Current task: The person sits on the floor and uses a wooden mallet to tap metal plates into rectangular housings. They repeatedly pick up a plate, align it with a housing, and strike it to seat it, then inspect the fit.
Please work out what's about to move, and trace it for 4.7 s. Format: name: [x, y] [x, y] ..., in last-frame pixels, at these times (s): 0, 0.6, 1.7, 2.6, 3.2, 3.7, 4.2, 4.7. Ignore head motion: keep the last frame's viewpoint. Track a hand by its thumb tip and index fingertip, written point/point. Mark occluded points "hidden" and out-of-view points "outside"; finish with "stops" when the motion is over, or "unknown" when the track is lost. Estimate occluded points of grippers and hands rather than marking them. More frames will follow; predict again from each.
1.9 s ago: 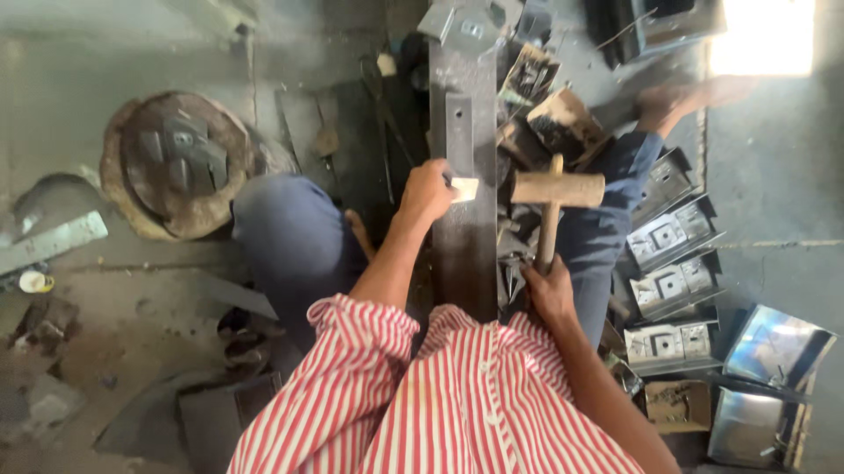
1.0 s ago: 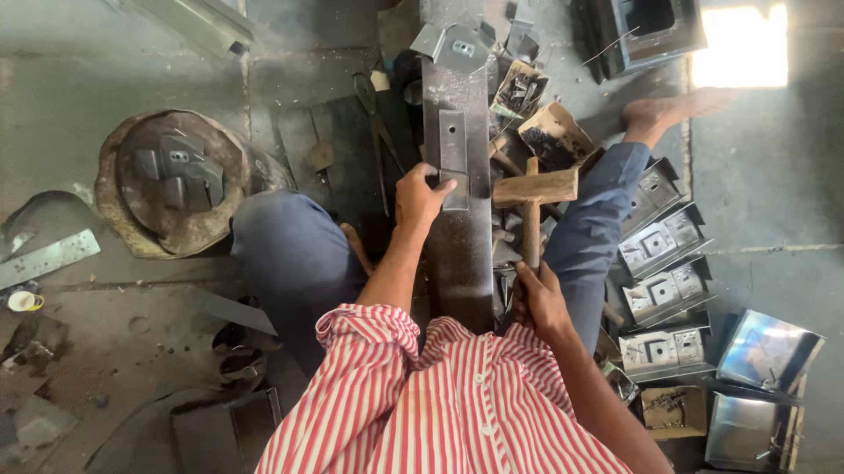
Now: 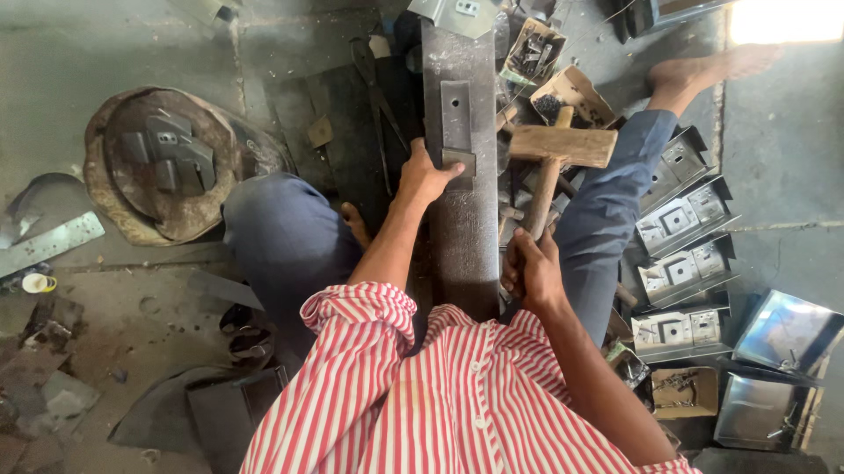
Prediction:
wooden mallet: [557, 163] [546, 165] [547, 189] [516, 170] [502, 177] [498, 173] [487, 174] [485, 169]
left hand: [458, 169]/[425, 146] [461, 171]/[423, 144] [461, 174]/[450, 158] stops
right hand: [515, 237]/[518, 242] [514, 236]/[519, 248] [531, 256]/[536, 251] [503, 237]/[517, 228] [492, 239]/[505, 231] [488, 240]/[502, 227] [483, 241]/[500, 218] [480, 238]/[494, 226]

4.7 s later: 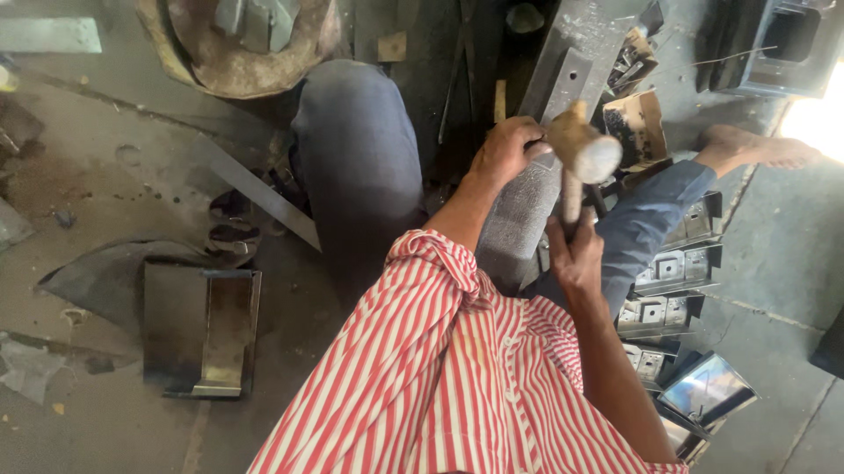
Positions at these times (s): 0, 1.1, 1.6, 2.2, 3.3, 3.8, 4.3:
wooden mallet: [579, 161] [519, 261] stops
small square metal plate: [538, 142] outside outside [734, 119] [751, 131] [726, 123] [560, 111]
chamfered metal lock plate with tab: outside outside [658, 81] [644, 185] [653, 196] [641, 189] [540, 226]
left hand: [547, 152]/[543, 140] outside outside [722, 105]/[755, 94] [733, 120]/[771, 107] [709, 103]/[743, 91] [561, 111]/[552, 100]
right hand: [555, 223]/[571, 218] [656, 24]/[706, 7] [693, 78]/[674, 87] [685, 204]/[669, 191] [689, 215]/[679, 201] [680, 209]/[667, 197] [560, 234]/[566, 217]

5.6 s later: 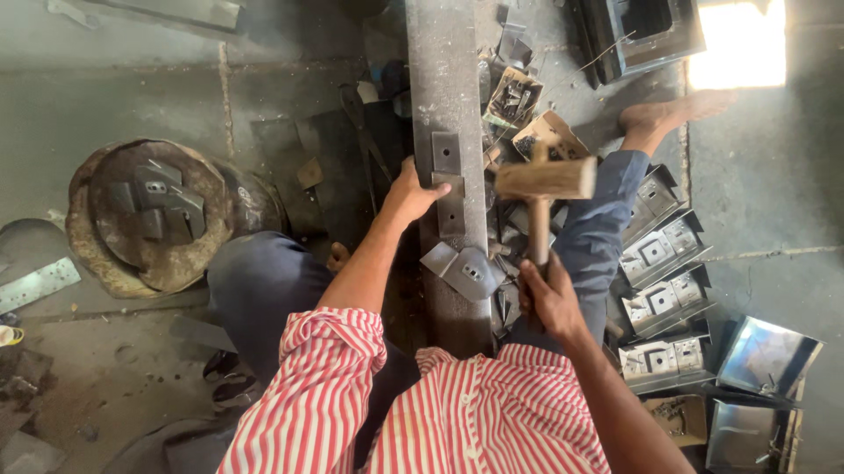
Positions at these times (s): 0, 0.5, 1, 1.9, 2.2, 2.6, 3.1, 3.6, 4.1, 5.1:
wooden mallet: [542, 195] [525, 176] [543, 172] [539, 183] [532, 184] [510, 182] [538, 190] [484, 188] [474, 190] hidden
small square metal plate: [447, 186] [445, 182] [448, 181] [448, 178] [449, 178] [449, 183] [446, 186] [440, 184] [439, 186] [454, 164]
left hand: [450, 186]/[415, 152] [447, 184]/[410, 152] [448, 182]/[410, 151] [447, 183]/[410, 155] [448, 184]/[409, 155] [450, 182]/[410, 153] [447, 190]/[435, 173] [442, 192]/[434, 180] [443, 193]/[438, 182] [446, 190]/[442, 179]
right hand: [524, 263]/[526, 263] [503, 239]/[506, 243] [511, 235]/[515, 242] [502, 246]/[505, 249] [496, 247]/[499, 250] [495, 242]/[498, 245] [516, 257]/[522, 248] [492, 256]/[510, 213] [479, 256]/[496, 214] unknown

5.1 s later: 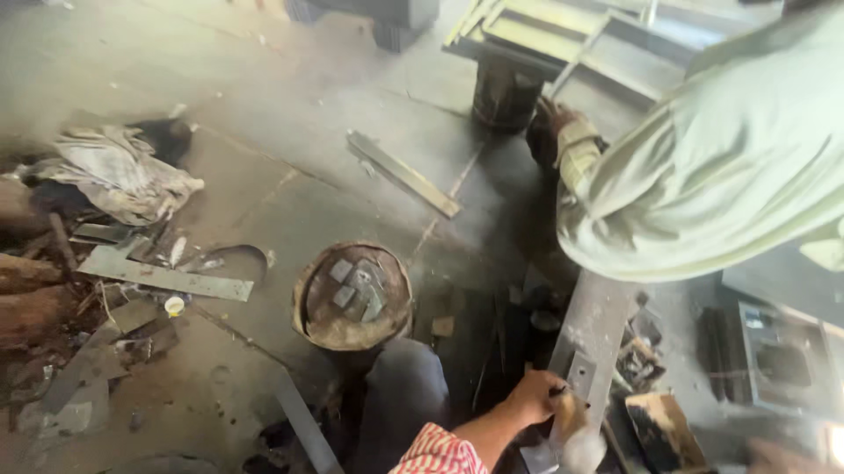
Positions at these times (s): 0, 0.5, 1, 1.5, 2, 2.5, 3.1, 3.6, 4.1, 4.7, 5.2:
small square metal plate: [583, 372] [593, 367] [619, 378] [636, 380] [679, 418] [678, 419] [678, 418] [679, 420] [674, 419] [677, 417] [630, 408]
chamfered metal lock plate with tab: [541, 458] [575, 467] outside outside [651, 461] [656, 463] [669, 462] [680, 464] [683, 462] [702, 458] [737, 438]
left hand: [569, 389]/[567, 378] [585, 355]/[593, 355] [608, 361]/[619, 370] [617, 370]/[632, 375] [666, 403]/[693, 411] [663, 401]/[688, 409] [663, 402]/[688, 407] [665, 404]/[690, 410] [662, 405]/[681, 413] [664, 402]/[689, 408] [635, 397]/[636, 408]

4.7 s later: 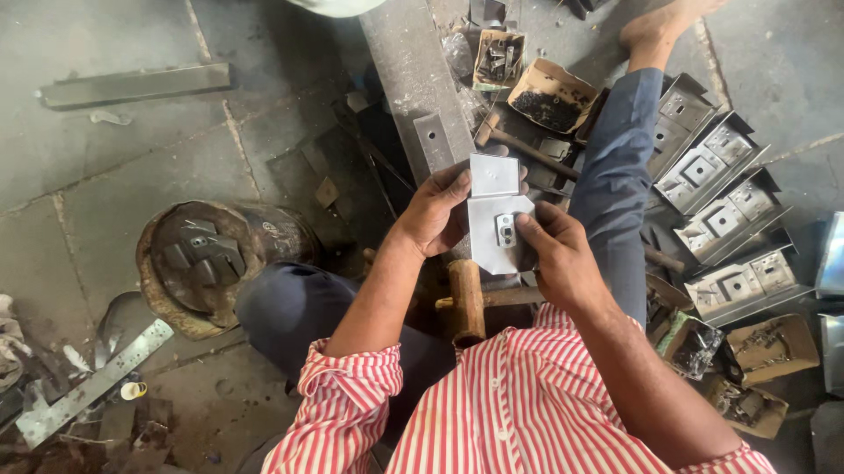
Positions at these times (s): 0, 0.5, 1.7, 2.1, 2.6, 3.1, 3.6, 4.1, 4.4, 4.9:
wooden mallet: [476, 302] [476, 302] [476, 302] [476, 302] [476, 302] [476, 302] [476, 302] [495, 243] [507, 206] [528, 139]
chamfered metal lock plate with tab: [500, 232] [537, 170] outside outside stops
left hand: [470, 176]/[502, 151] [474, 166]/[487, 171] [456, 224]/[450, 218] [460, 194]/[457, 183] [456, 181]/[454, 169] [459, 193]/[455, 175] [393, 121]/[384, 104] [272, 269]/[260, 291] [282, 274]/[269, 291] [215, 130]/[179, 116]
right hand: [523, 215]/[510, 215] [541, 184]/[541, 181] outside [540, 39]/[563, 41] [494, 30]/[514, 22] [471, 34]/[482, 26] [500, 146]/[513, 150] [474, 124]/[484, 122] [468, 132]/[479, 128] [546, 212]/[552, 203]

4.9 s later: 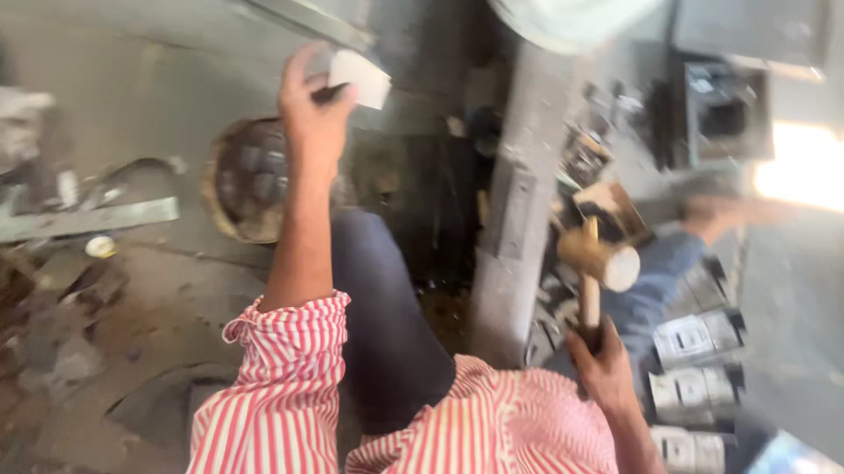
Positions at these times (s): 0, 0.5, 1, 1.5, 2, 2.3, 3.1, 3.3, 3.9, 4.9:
wooden mallet: [595, 269] [583, 276] [562, 223] [535, 242] [594, 245] [640, 350] [621, 218] [611, 209] stops
small square metal plate: [359, 79] [508, 239] [505, 227] [509, 220] hidden hidden [539, 239] [538, 238] [538, 235] [533, 233]
left hand: [357, 110]/[338, 83] [510, 233]/[505, 216] [512, 236]/[505, 228] [518, 224]/[510, 219] [524, 217]/[513, 205] [534, 253]/[531, 247] [537, 256]/[543, 217] [534, 256]/[541, 218] [534, 256]/[544, 219] [533, 253]/[537, 221]
right hand: [573, 336]/[581, 331] [562, 338]/[570, 342] [549, 292]/[559, 281] [551, 308]/[557, 305] [562, 314]/[567, 317] [583, 302]/[581, 308] [557, 268]/[571, 264] [551, 260]/[568, 256] [550, 256]/[565, 256] [556, 265]/[566, 266]

